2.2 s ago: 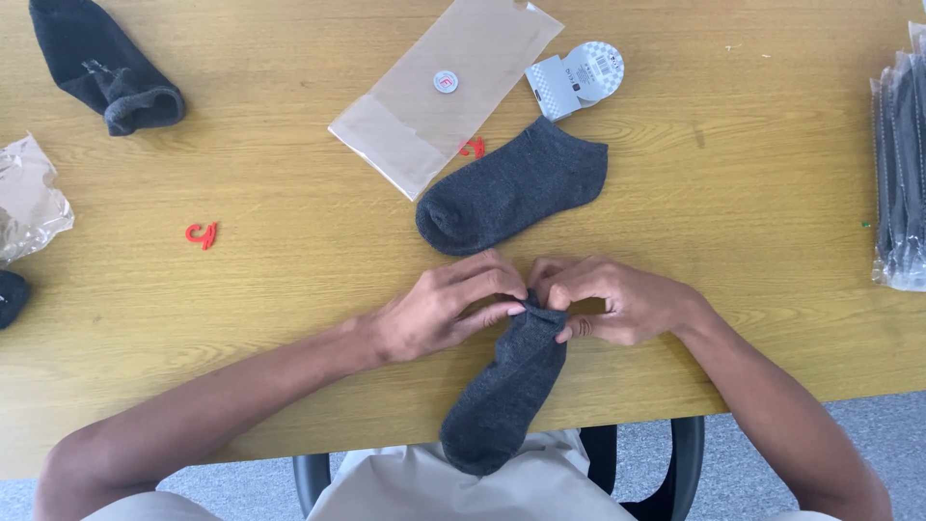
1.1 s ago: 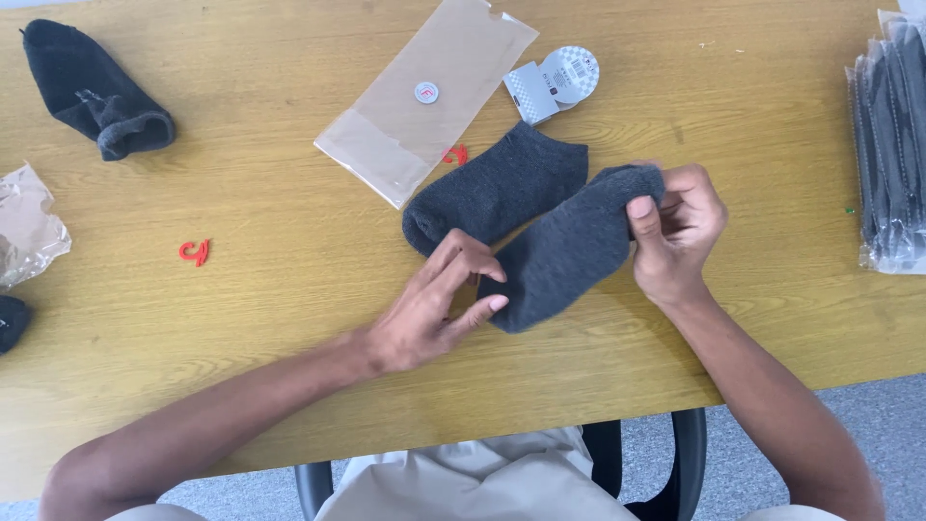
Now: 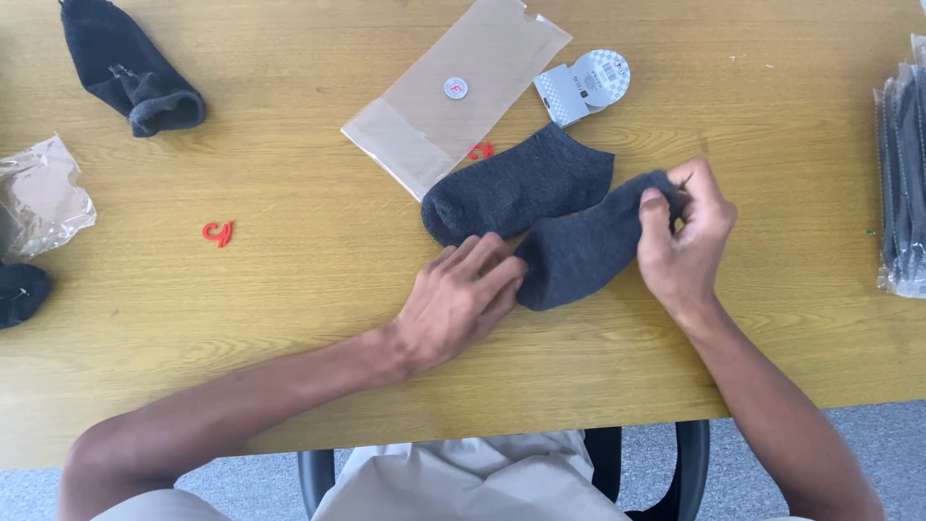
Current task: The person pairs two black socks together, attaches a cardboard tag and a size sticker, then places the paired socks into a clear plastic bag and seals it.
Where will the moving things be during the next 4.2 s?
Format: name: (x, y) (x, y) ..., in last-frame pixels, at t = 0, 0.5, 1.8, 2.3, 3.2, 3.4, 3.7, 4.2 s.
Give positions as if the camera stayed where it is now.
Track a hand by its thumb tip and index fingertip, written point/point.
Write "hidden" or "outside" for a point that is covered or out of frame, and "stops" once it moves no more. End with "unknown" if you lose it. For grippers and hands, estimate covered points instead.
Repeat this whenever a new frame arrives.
dark gray ankle sock: (593, 246) (579, 227) (582, 266) (572, 265) (609, 255) (607, 255) (595, 267) (590, 268)
left hand: (515, 277)/(514, 282) (483, 240)/(477, 225) (542, 348)/(558, 328) (544, 376)/(574, 325) (540, 368)/(577, 324) (536, 361)/(575, 324) (539, 344)/(546, 323) (533, 336)/(552, 322)
right hand: (655, 191)/(656, 203) (669, 167)/(667, 177) (599, 193)/(602, 173) (554, 305)/(545, 214) (686, 231)/(676, 160) (686, 224)/(674, 184) (678, 242)/(679, 242) (650, 298)/(627, 240)

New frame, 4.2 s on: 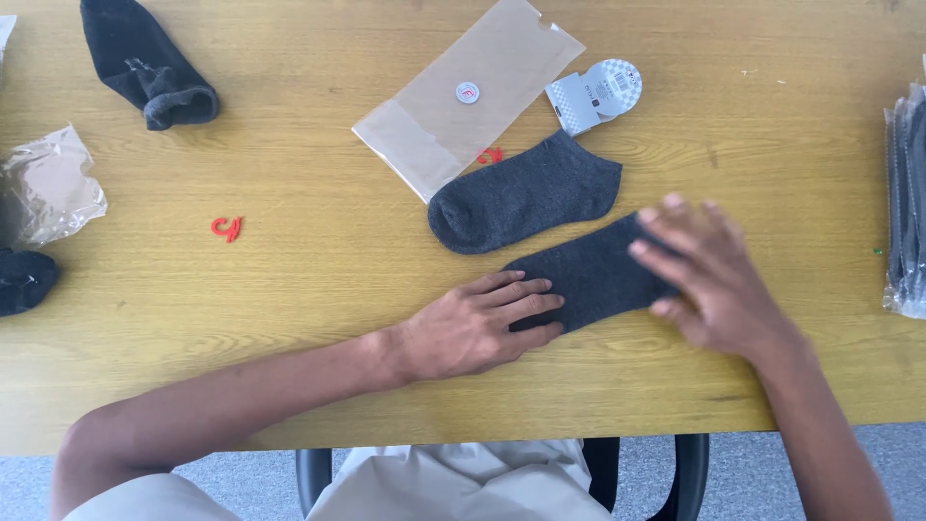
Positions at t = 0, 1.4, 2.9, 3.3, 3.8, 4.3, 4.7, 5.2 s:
dark gray ankle sock: (596, 275) (554, 203) (557, 259) (552, 260) (556, 255) (534, 270) stops
dark gray ankle sock: (524, 194) (524, 194) (541, 222) hidden hidden hidden hidden hidden
clear plastic bag: (467, 98) (467, 98) (467, 98) (467, 98) (467, 98) (467, 98) (458, 91) (453, 111)
round white size sticker: (467, 93) (467, 93) (467, 93) (467, 93) (467, 93) (467, 93) (460, 96) (440, 121)
left hand: (537, 341)/(556, 328) (465, 220)/(454, 215) (491, 284)/(468, 286) (477, 292)/(471, 272) (529, 378)/(564, 305) (530, 376)/(563, 317) (405, 132)/(401, 107) (390, 115)/(383, 92)
right hand: (655, 307)/(634, 249) (622, 164)/(642, 152) (594, 205)/(594, 190) (590, 205)/(587, 188) (563, 285)/(526, 224) (516, 149)/(504, 125) (442, 116)/(455, 83) (447, 121)/(437, 106)

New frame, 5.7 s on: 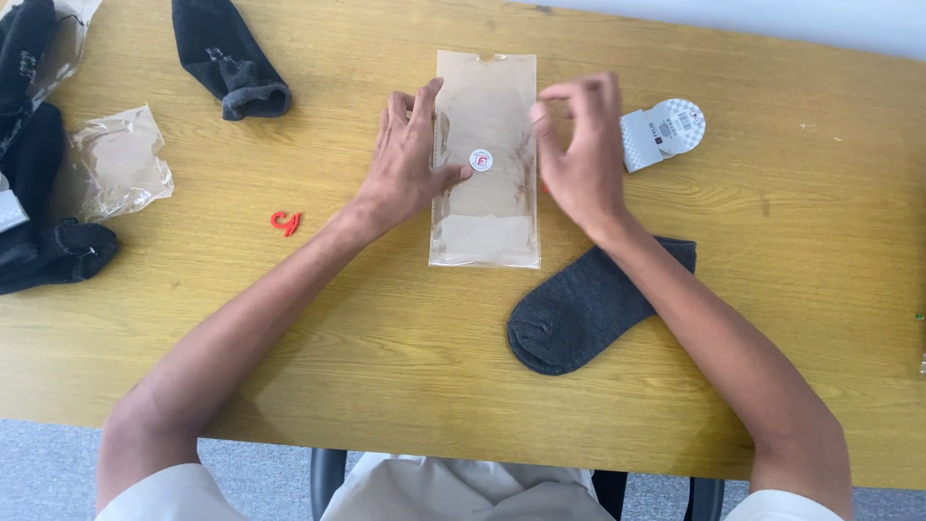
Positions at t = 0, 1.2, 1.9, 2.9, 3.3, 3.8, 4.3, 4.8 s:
clear plastic bag: (485, 159) (493, 124) (484, 121) (488, 117) (489, 117) (488, 115) (474, 114) (485, 132)
round white size sticker: (480, 161) (500, 137) (501, 136) (515, 123) (516, 121) (521, 117) (600, 64) (672, 134)
left hand: (465, 176)/(438, 79) (483, 142)/(478, 132) (492, 141)/(482, 132) (492, 136)/(483, 132) (491, 138)/(477, 133) (492, 140)/(478, 134) (460, 124)/(452, 110) (451, 104)/(398, 60)
right hand: (535, 103)/(545, 99) (493, 152)/(499, 127) (509, 128)/(511, 138) (522, 116)/(521, 126) (525, 111)/(524, 124) (531, 107)/(527, 120) (614, 62)/(606, 67) (687, 149)/(675, 136)

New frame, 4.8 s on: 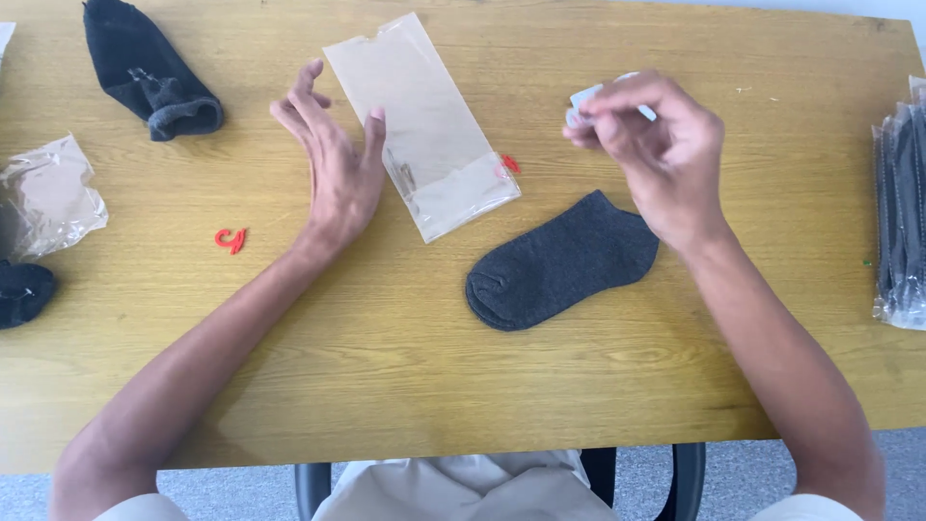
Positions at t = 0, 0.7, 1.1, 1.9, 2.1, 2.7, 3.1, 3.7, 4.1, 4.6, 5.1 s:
round white size sticker: (586, 111) (607, 240) (616, 240) (615, 241) (624, 232) (628, 220) (609, 240) (600, 246) (600, 245) (602, 246) (604, 265)
left hand: (379, 103)/(319, 64) (535, 331)/(554, 303) (529, 326)/(553, 303) (525, 324)/(553, 303) (525, 324)/(554, 303) (525, 325)/(553, 304) (527, 329)/(555, 303) (581, 332)/(587, 269) (592, 324)/(591, 265) (590, 329)/(596, 278) (510, 313)/(538, 305)
right hand: (602, 125)/(592, 113) (624, 241)/(619, 236) (632, 242)/(628, 241) (628, 237)/(621, 224) (629, 232)/(621, 223) (634, 224)/(632, 213) (619, 240)/(624, 231) (609, 248)/(610, 242) (610, 243)/(617, 222) (614, 217)/(630, 173) (610, 262)/(613, 220)

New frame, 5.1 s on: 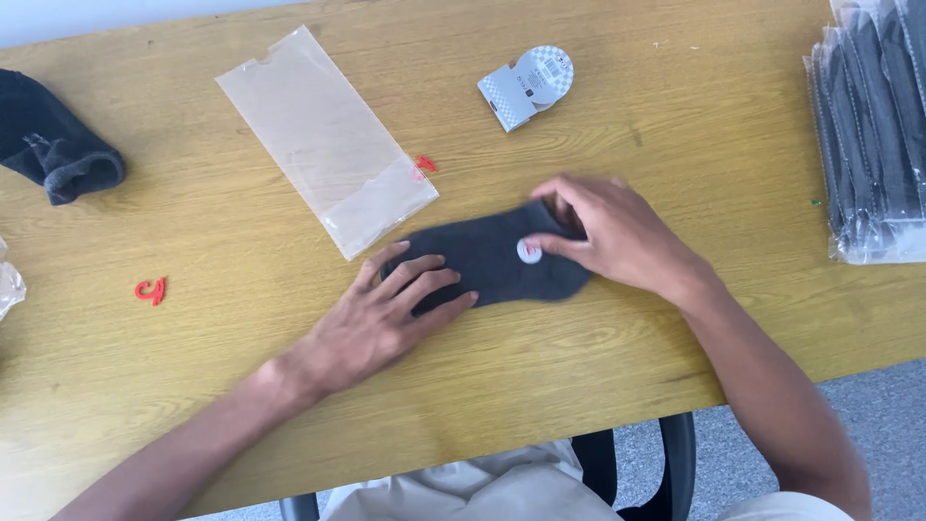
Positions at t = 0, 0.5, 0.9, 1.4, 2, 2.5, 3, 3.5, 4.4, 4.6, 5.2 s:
dark gray ankle sock: (489, 260) (486, 301) (484, 308) (487, 343) (490, 346) (488, 344) (473, 343) (469, 343) (455, 346) stops
round white size sticker: (530, 250) (512, 328) (512, 334) (508, 379) (513, 378) (507, 376) (487, 367) (481, 370) (462, 378) stops
gray checkered cardboard tag: (525, 87) (525, 87) (518, 105) (472, 189) (464, 206) (457, 252) (445, 270) (447, 267) (445, 273) (445, 275) (437, 277)
left hand: (435, 316)/(464, 303) (418, 327)/(419, 325) (438, 356)/(470, 317) (432, 296)/(429, 268) (443, 280)/(426, 242) (429, 284)/(414, 247) (415, 272)/(393, 242) (414, 268)/(398, 240) (408, 261)/(394, 256) (406, 254)/(397, 236) (430, 274)/(417, 245)
right hand: (533, 246)/(532, 202) (553, 128)/(546, 87) (516, 116)/(509, 65) (482, 193)/(501, 158) (468, 194)/(466, 149) (460, 240)/(451, 202) (454, 260)/(442, 216) (463, 264)/(437, 215) (459, 271)/(430, 218) (459, 273)/(434, 217) (455, 276)/(443, 220)

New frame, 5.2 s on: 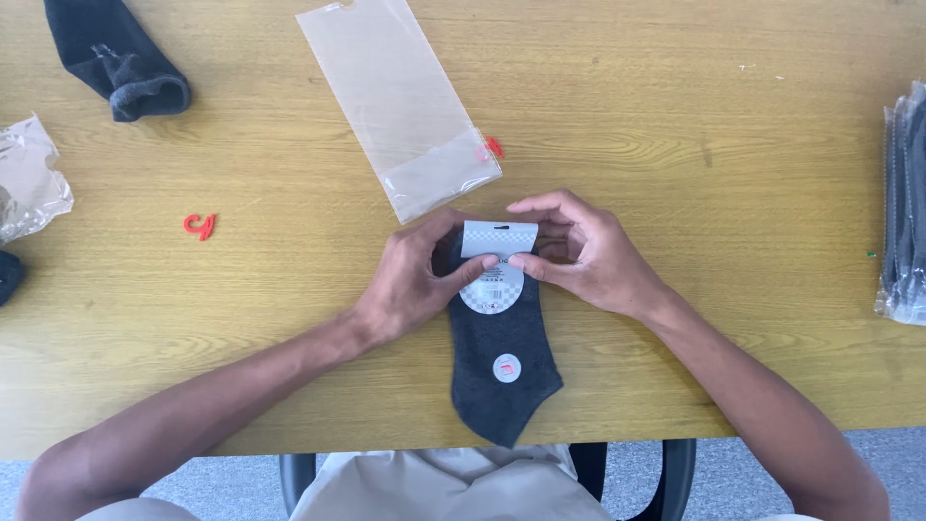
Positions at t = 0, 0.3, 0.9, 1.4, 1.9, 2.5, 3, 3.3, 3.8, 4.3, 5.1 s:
dark gray ankle sock: (501, 337) (493, 335) (521, 281) (569, 250) (564, 299) (523, 294) (580, 244) (586, 251) (587, 396) (591, 395) (597, 372)
dark gray ankle sock: hidden hidden hidden (538, 248) (521, 285) (502, 327) hidden hidden hidden hidden hidden
clear plastic bag: (398, 106) (398, 106) (390, 95) (430, 127) (490, 196) (508, 232) (494, 266) (499, 259) (441, 177) (396, 189) (406, 194)
round white size sticker: (506, 368) (499, 367) (536, 307) (588, 279) (592, 311) (542, 316) (598, 263) (605, 266) (638, 415) (638, 421) (636, 387)
gray checkered cardboard tag: (495, 265) (489, 262) (488, 214) (547, 176) (506, 249) (489, 224) (539, 174) (540, 186) (525, 345) (538, 340) (537, 323)
left hand: (491, 261)/(482, 229) (483, 257)/(475, 234) (419, 196)/(444, 181) (423, 222)/(414, 199) (398, 262)/(415, 250) (416, 288)/(420, 281) (445, 362)/(451, 351) (419, 331)/(450, 297) (472, 298)/(471, 308) (480, 290)/(487, 293) (492, 287)/(485, 290)
right hand: (516, 267)/(511, 209) (518, 161)/(511, 135) (494, 214)/(485, 192) (539, 167)/(521, 164) (507, 236)/(472, 229) (496, 221)/(466, 201) (549, 168)/(523, 162) (547, 178)/(518, 176) (546, 319)/(509, 296) (562, 335)/(556, 299) (546, 306)/(556, 281)

